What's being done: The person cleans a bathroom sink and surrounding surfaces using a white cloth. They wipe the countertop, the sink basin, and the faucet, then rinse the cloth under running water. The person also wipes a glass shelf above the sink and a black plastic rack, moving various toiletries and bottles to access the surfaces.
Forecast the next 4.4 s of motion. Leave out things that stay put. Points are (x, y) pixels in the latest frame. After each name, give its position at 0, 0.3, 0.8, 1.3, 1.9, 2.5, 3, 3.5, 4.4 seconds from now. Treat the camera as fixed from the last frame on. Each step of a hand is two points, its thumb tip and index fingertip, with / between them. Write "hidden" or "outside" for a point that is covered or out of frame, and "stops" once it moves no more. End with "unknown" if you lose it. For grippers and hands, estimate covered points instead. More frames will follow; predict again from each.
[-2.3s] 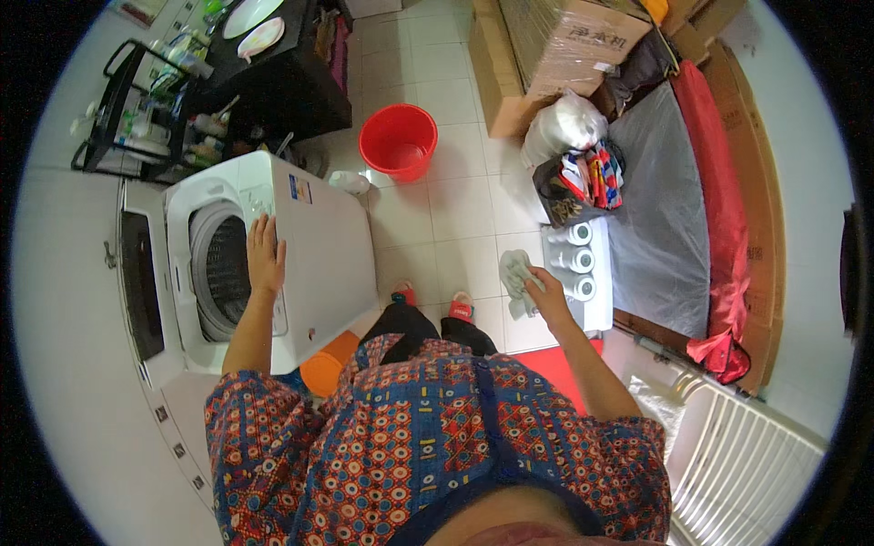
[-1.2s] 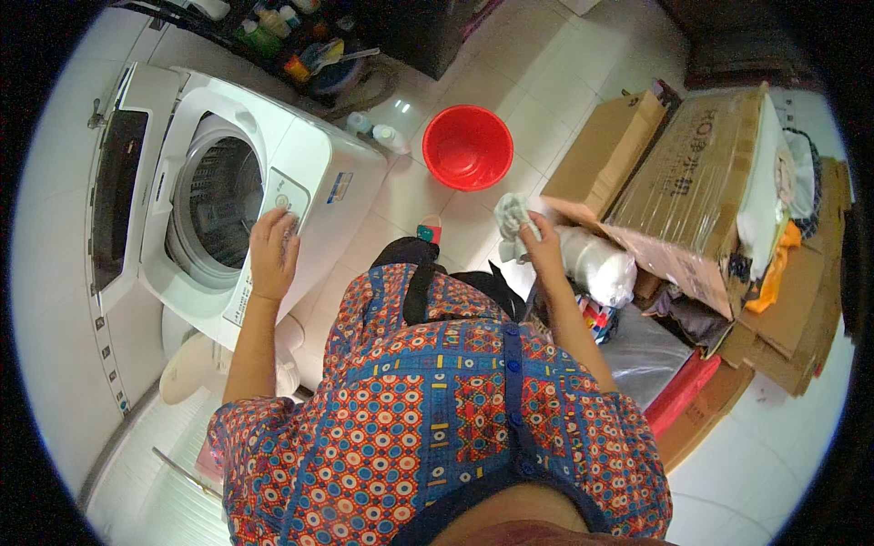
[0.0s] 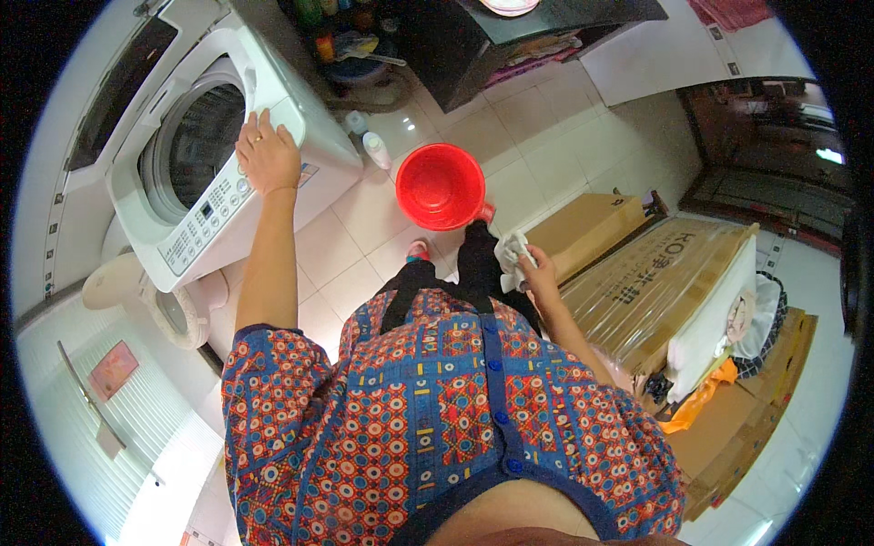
white cloth: (511, 255) (500, 245) (499, 218) (548, 142) (557, 14) outside outside outside outside
white pouch with pink and yellow dots: (508, 5) (508, 5) (508, 5) (508, 5) (508, 5) (499, 40) (497, 41) outside outside
left hand: (280, 127)/(264, 110) (283, 128)/(267, 110) (280, 133)/(264, 115) (259, 156)/(247, 137) (487, 25)/outside (462, 40)/(457, 31) (469, 47)/(470, 38) outside outside
right hand: (519, 257)/(519, 250) (510, 245)/(507, 235) (505, 217)/(503, 210) (560, 138)/(557, 131) (555, 8)/outside outside outside outside outside

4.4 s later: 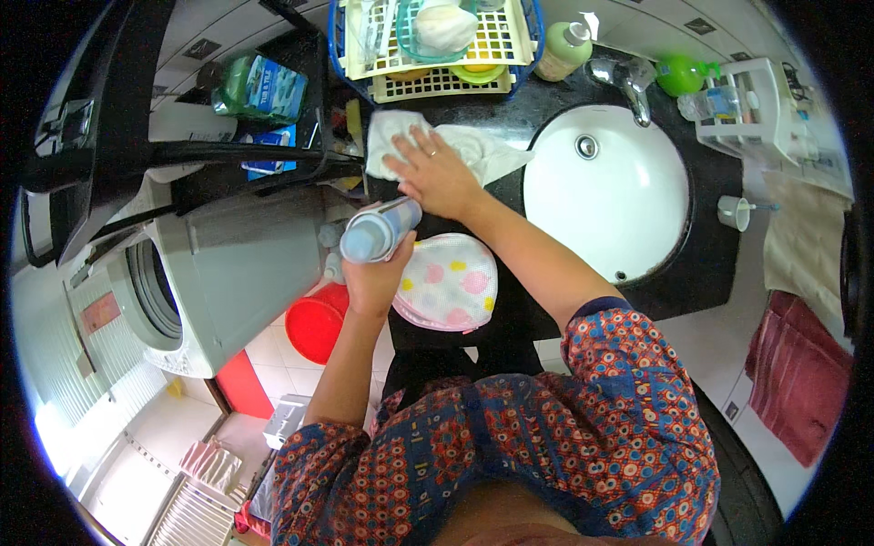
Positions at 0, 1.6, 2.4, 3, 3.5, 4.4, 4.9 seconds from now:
white cloth: (437, 150) (682, 272) (708, 269) (709, 241) (691, 170) (705, 240) (691, 245)
white pouch with pink and yellow dots: (445, 283) (475, 293) (471, 275) stops
light blue spray can: (381, 229) (439, 111) stops
white cup with toothbrush: (735, 212) (735, 212) (735, 212) (726, 211) (688, 231) (725, 198) (739, 191)
left hand: (411, 235)/(381, 210) (468, 270)/(468, 240) (562, 266)/(573, 238) (708, 209)/(695, 216) (657, 230)/(645, 243) (708, 194)/(695, 201) (716, 191)/(707, 185)
right hand: (404, 186)/(388, 158) (685, 277)/(695, 269) (698, 263)/(716, 272) (707, 234)/(724, 225) (690, 173)/(703, 155) (698, 249)/(713, 231) (680, 254)/(694, 232)

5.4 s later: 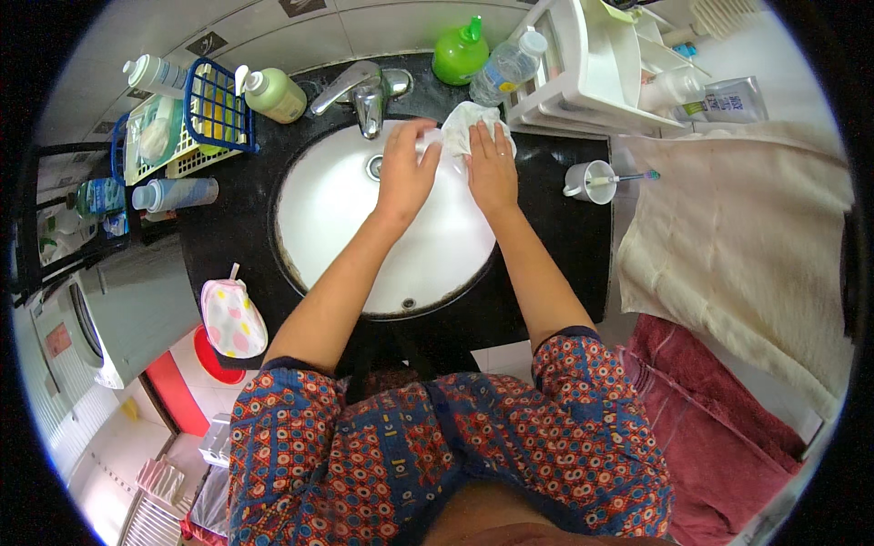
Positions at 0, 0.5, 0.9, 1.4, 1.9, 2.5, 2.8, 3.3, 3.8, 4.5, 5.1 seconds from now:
white cloth: (468, 131) (482, 139) (478, 135) (457, 101) (425, 89) (481, 187) (482, 187) (478, 187) (406, 215) (311, 101) (297, 123)
green spray bottle: (460, 53) (460, 53) (446, 41) (404, 77) (389, 106) (431, 35) (448, 35) (443, 45) (436, 54) stops
clear plastic water bottle: (507, 68) (507, 68) (492, 61) (402, 105) (403, 142) (479, 56) (491, 59) (500, 66) stops
pale green pump bottle: (273, 94) (273, 94) (273, 94) (273, 94) (273, 94) (273, 94) (273, 94) (273, 94) (270, 95) (252, 221) (258, 222)
left hand: (437, 148)/(430, 129) (530, 82)/(495, 33) (515, 60)/(481, 29) (422, 128)/(396, 68) (421, 158)/(398, 104) (493, 60)/(462, 31) (490, 61)/(473, 24) (468, 63)/(466, 35) (283, 99)/(241, 87) (280, 235)/(237, 202) (284, 238)/(246, 206)
right hand: (469, 157)/(475, 128) (463, 155)/(471, 127) (462, 155)/(469, 125) (440, 115)/(468, 87) (419, 103)/(412, 73) (482, 206)/(480, 178) (482, 205)/(479, 178) (485, 204)/(479, 180) (419, 185)/(413, 183) (297, 132)/(303, 98) (296, 148)/(271, 140)

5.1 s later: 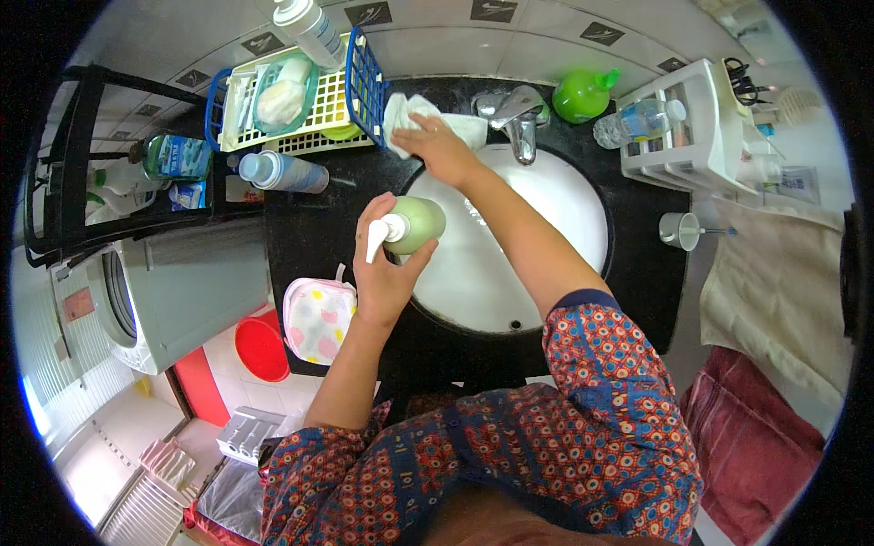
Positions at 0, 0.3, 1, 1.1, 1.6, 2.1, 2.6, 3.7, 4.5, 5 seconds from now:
white cloth: (426, 127) (452, 91) (540, 137) (521, 130) (521, 159) (541, 145) (500, 115) (512, 192) (460, 199) (507, 196)
pale green pump bottle: (411, 225) (413, 193) (436, 88) (435, 87) (437, 99) stops
left hand: (431, 247)/(396, 204) (433, 214)/(396, 170) (457, 99)/(420, 60) (451, 106)/(412, 64) (422, 312)/(406, 278) (416, 314)/(410, 290) (394, 297)/(387, 275) (476, 91)/(492, 98) (466, 167)/(483, 174) (493, 175)/(511, 179)
right hand: (421, 153)/(395, 138) (444, 115)/(435, 88) (530, 169)/(537, 140) (510, 155)/(518, 123) (515, 151)/(521, 124) (533, 105)/(537, 84) (495, 141)/(484, 123) (537, 181)/(515, 172) (471, 186)/(481, 178) (524, 169)/(526, 169)

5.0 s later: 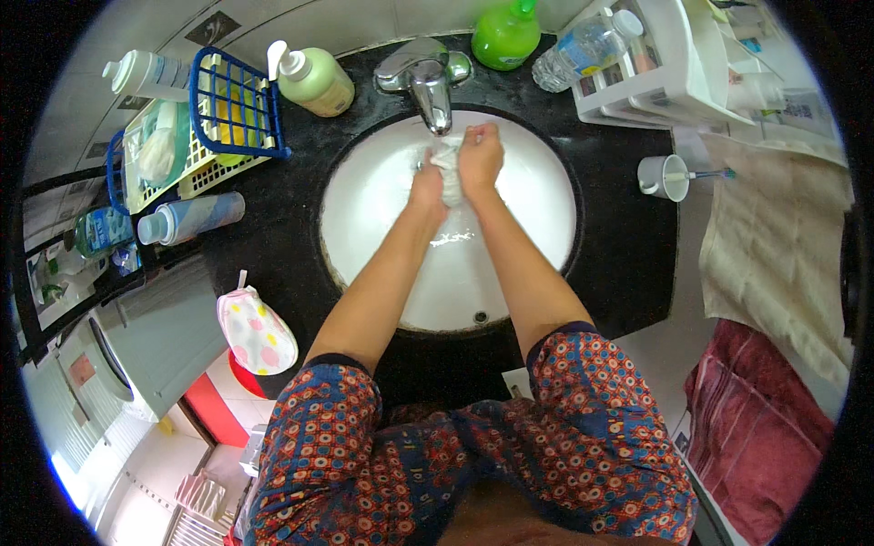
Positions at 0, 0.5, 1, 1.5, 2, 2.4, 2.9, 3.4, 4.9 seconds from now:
white cloth: (447, 169) (464, 154) (465, 265) (520, 185) (420, 281) (462, 137) (470, 231) (451, 171) (459, 187)
left hand: (426, 150)/(450, 149) (422, 140)/(425, 140) (362, 229)/(366, 219) (377, 240)/(381, 232) (371, 227)/(377, 218) (388, 254)/(394, 247) (391, 237)/(395, 231) (423, 198)/(402, 167) (400, 105)/(412, 101)
right hand: (456, 135)/(460, 134) (464, 154)/(482, 148) (464, 277)/(452, 266) (521, 199)/(515, 181) (436, 293)/(415, 281) (450, 125)/(475, 122) (470, 244)/(459, 230) (456, 191)/(457, 157) (466, 163)/(464, 164)

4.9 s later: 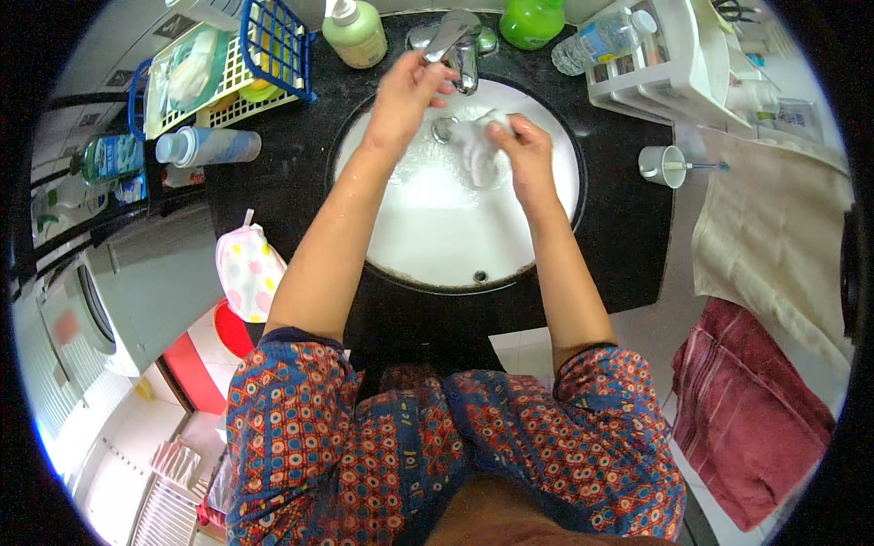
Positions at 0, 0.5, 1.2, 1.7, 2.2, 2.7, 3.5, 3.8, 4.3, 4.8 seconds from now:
white cloth: (478, 147) (482, 166) (471, 206) (447, 228) (454, 223) (451, 224) (445, 224) (380, 246) (379, 270) (379, 244)
light blue spray can: (209, 146) (209, 146) (209, 146) (209, 146) (209, 146) (209, 146) (209, 146) (221, 123) (207, 168) (211, 189)
left hand: (440, 61)/(449, 61) (500, 193)/(482, 130) (472, 170)/(475, 177) (455, 184)/(470, 190) (458, 196)/(462, 204) (444, 196)/(446, 205) (275, 191)/(240, 176) (248, 132)/(203, 116) (228, 172)/(206, 151) (236, 194)/(204, 171)
right hand: (488, 126)/(486, 128) (490, 169)/(490, 165) (507, 172)/(460, 170) (440, 225)/(434, 211) (437, 242)/(462, 219) (441, 238)/(455, 224) (433, 234)/(440, 213) (367, 257)/(378, 236) (364, 272)/(377, 253) (364, 251)/(378, 230)

